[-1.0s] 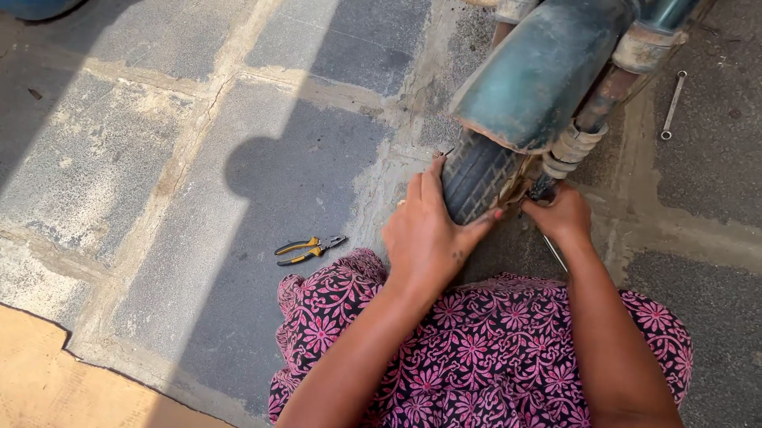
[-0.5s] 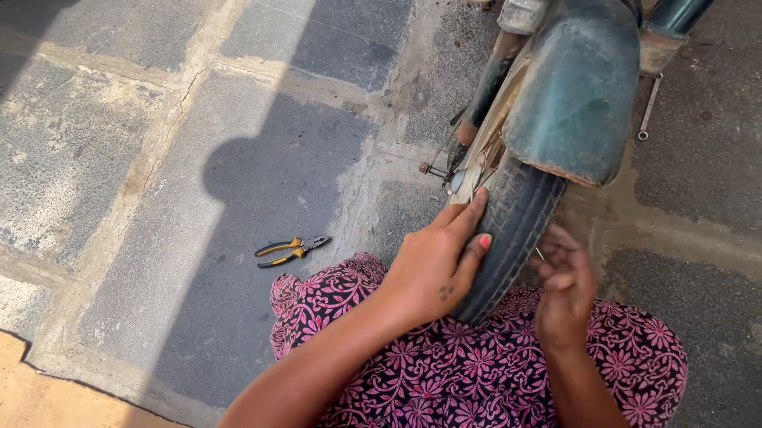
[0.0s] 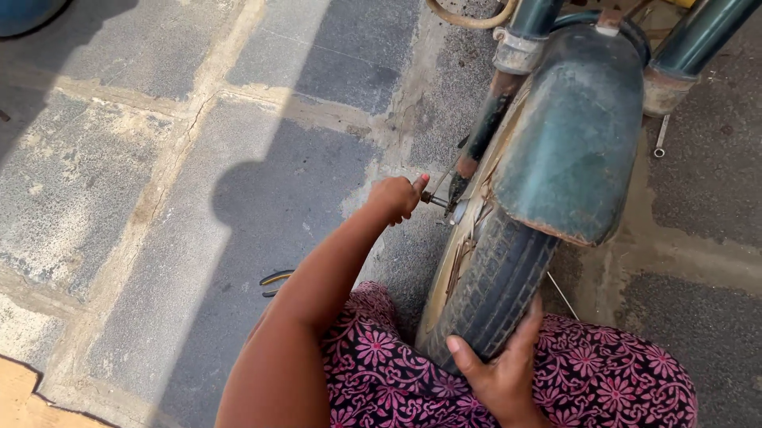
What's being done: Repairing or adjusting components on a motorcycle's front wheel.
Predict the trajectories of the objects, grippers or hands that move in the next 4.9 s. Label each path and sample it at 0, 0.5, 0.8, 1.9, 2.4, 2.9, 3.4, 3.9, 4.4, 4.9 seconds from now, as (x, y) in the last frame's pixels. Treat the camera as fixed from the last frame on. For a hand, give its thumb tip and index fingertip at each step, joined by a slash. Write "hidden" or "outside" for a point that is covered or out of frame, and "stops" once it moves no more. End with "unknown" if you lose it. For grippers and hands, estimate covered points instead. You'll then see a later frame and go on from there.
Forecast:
motorcycle front wheel with green fender: (494, 273) (478, 276) (478, 281) (470, 284) (471, 282) (449, 293) (450, 302) (473, 310) (473, 316) (485, 312)
left hand: (429, 176)/(409, 208) (427, 184)/(430, 192) (414, 190)/(423, 182) (423, 185)/(423, 190) (420, 190)/(420, 181) (426, 180)/(424, 196) (429, 183)/(418, 203) (430, 182)/(420, 200) (422, 184)/(409, 202) (420, 184)/(406, 202)
right hand: (456, 335)/(527, 281) (439, 334)/(518, 274) (442, 336)/(518, 273) (435, 334)/(510, 274) (435, 336)/(514, 274) (546, 238)/(548, 229) (525, 247)/(522, 236) (532, 240)/(531, 211) (532, 248)/(529, 226) (543, 236)/(537, 214)

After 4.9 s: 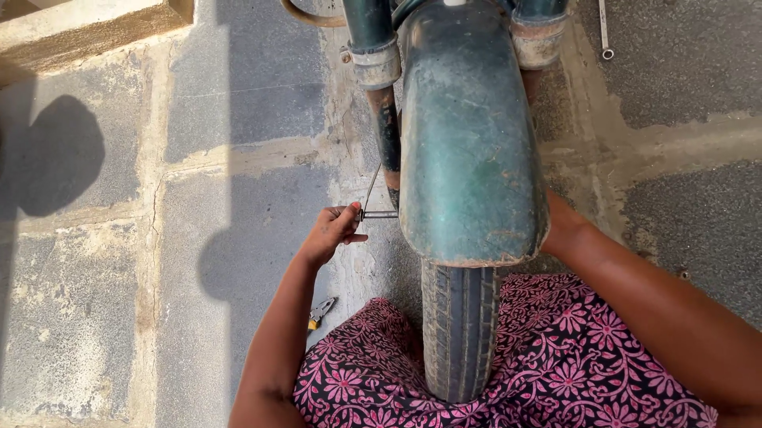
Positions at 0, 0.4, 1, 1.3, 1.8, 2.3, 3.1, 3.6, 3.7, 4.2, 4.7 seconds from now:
motorcycle front wheel with green fender: (460, 319) (448, 300) (449, 272) (464, 275) (451, 263) (445, 256) (426, 263) (435, 266) (439, 265) (477, 248) (504, 230)
left hand: (357, 204)/(352, 227) (333, 207)/(322, 199) (447, 345)/(420, 273) (492, 371)/(443, 280) (469, 346)/(418, 275) (453, 339)/(416, 274) (419, 313)/(404, 269) (429, 309)/(400, 263) (393, 280)/(393, 249) (363, 194)/(364, 216) (367, 192)/(373, 215)
right hand: (486, 219)/(475, 195) (505, 215)/(500, 206) (475, 205)/(478, 179) (475, 188)/(480, 172) (482, 186)/(481, 177) (484, 190)/(483, 180) (492, 200)/(498, 196) (490, 204)/(489, 188) (492, 199)/(489, 192) (513, 205)/(513, 189) (545, 209)/(541, 204)

